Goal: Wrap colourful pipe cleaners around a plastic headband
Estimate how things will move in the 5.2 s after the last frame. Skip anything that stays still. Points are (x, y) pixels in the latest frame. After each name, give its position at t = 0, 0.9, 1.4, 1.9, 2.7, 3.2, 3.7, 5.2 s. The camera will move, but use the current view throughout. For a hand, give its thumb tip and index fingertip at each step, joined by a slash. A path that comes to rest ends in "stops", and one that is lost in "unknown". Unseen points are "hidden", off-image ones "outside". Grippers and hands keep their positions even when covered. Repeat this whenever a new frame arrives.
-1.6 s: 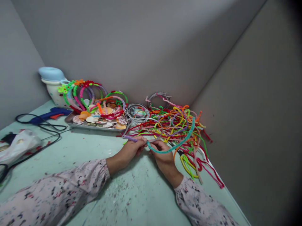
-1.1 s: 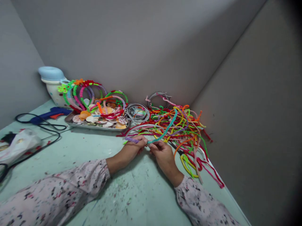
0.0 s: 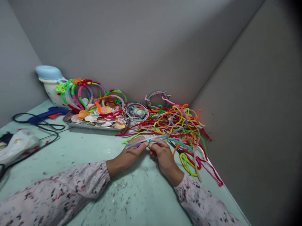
thin headband with purple wrapping: (145, 141) (147, 146) (147, 146) (148, 148) (143, 143) (143, 139) (144, 140) (146, 143)
teal pipe cleaner: (170, 139) (170, 141) (170, 141) (169, 142) (168, 138) (170, 146) (169, 150) (154, 141)

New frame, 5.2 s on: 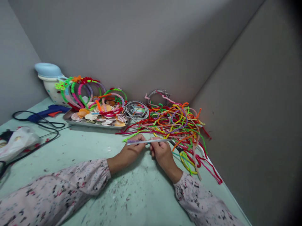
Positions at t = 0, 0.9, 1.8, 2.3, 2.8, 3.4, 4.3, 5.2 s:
thin headband with purple wrapping: (146, 141) (146, 146) (146, 140) (144, 133) (144, 133) (144, 133) (139, 137) (140, 139)
teal pipe cleaner: (154, 139) (149, 142) (151, 148) (150, 147) (150, 148) (149, 148) (167, 140) (174, 145)
right hand: (152, 139)/(151, 149) (153, 139)/(150, 145) (155, 139)/(151, 144) (156, 139)/(154, 139) (156, 140)/(154, 138) (156, 139)/(154, 137) (149, 142)/(145, 139) (148, 143)/(147, 142)

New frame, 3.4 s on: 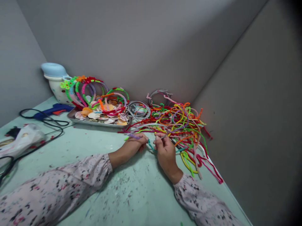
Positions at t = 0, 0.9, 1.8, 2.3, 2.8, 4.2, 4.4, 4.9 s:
thin headband with purple wrapping: (145, 132) (141, 135) (142, 137) (142, 137) (142, 137) (144, 135) (146, 136) (150, 147)
teal pipe cleaner: (151, 146) (168, 139) (175, 144) (177, 142) (176, 142) (167, 133) (168, 135) (170, 139)
right hand: (158, 137)/(156, 136) (150, 140)/(147, 137) (150, 141)/(148, 140) (149, 142)/(148, 142) (149, 143)/(150, 143) (151, 140)/(150, 143) (151, 140)/(149, 143) (152, 141)/(151, 146)

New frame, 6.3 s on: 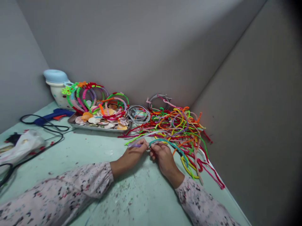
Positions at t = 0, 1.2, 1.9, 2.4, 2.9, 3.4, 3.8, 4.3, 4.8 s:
thin headband with purple wrapping: (144, 138) (150, 146) (148, 144) (144, 139) (144, 143) (143, 146) stops
teal pipe cleaner: (172, 144) (172, 150) (172, 148) (173, 144) (175, 141) (164, 136) (164, 134) (153, 135) (154, 136)
right hand: (152, 144)/(151, 149) (152, 146)/(152, 152) (152, 146)/(151, 151) (152, 143)/(154, 144) (153, 145)/(151, 141) (153, 144)/(151, 137) (157, 142)/(152, 138) (164, 140)/(155, 132) (163, 138)/(161, 138)

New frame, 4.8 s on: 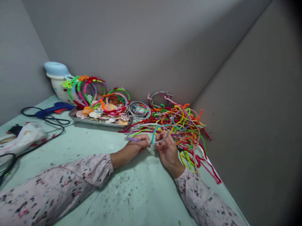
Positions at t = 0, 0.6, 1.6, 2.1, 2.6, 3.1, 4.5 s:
thin headband with purple wrapping: (145, 141) (147, 137) (143, 143) (147, 145) (147, 147) (145, 151) (146, 150)
teal pipe cleaner: (155, 132) (156, 128) (152, 130) (153, 130) (154, 130) (153, 133) (149, 139)
left hand: (152, 142)/(148, 147) (149, 140)/(147, 146) (147, 139)/(143, 143) (147, 134)/(144, 144) (148, 135)/(145, 144) stops
right hand: (164, 134)/(161, 134) (155, 138)/(154, 141) (152, 143)/(149, 143) (154, 138)/(153, 141) (151, 141)/(148, 138) stops

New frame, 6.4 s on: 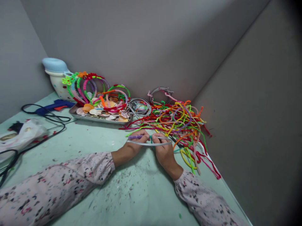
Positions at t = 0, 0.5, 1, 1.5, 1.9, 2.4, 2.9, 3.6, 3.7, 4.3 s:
thin headband with purple wrapping: (148, 144) (148, 144) (148, 139) (149, 138) (148, 136) (148, 142) (148, 135) (140, 128) (139, 128) (143, 134)
teal pipe cleaner: (151, 138) (151, 139) (152, 146) (153, 147) (153, 147) (152, 146) (151, 146) (152, 142) (149, 139) (168, 149)
right hand: (154, 136)/(151, 138) (154, 136)/(151, 140) (154, 136)/(152, 142) (154, 136)/(154, 145) (155, 136)/(155, 144) (155, 135)/(153, 141) (156, 137)/(153, 139) (158, 139)/(161, 132) (151, 147)/(150, 144) (151, 140)/(149, 139)

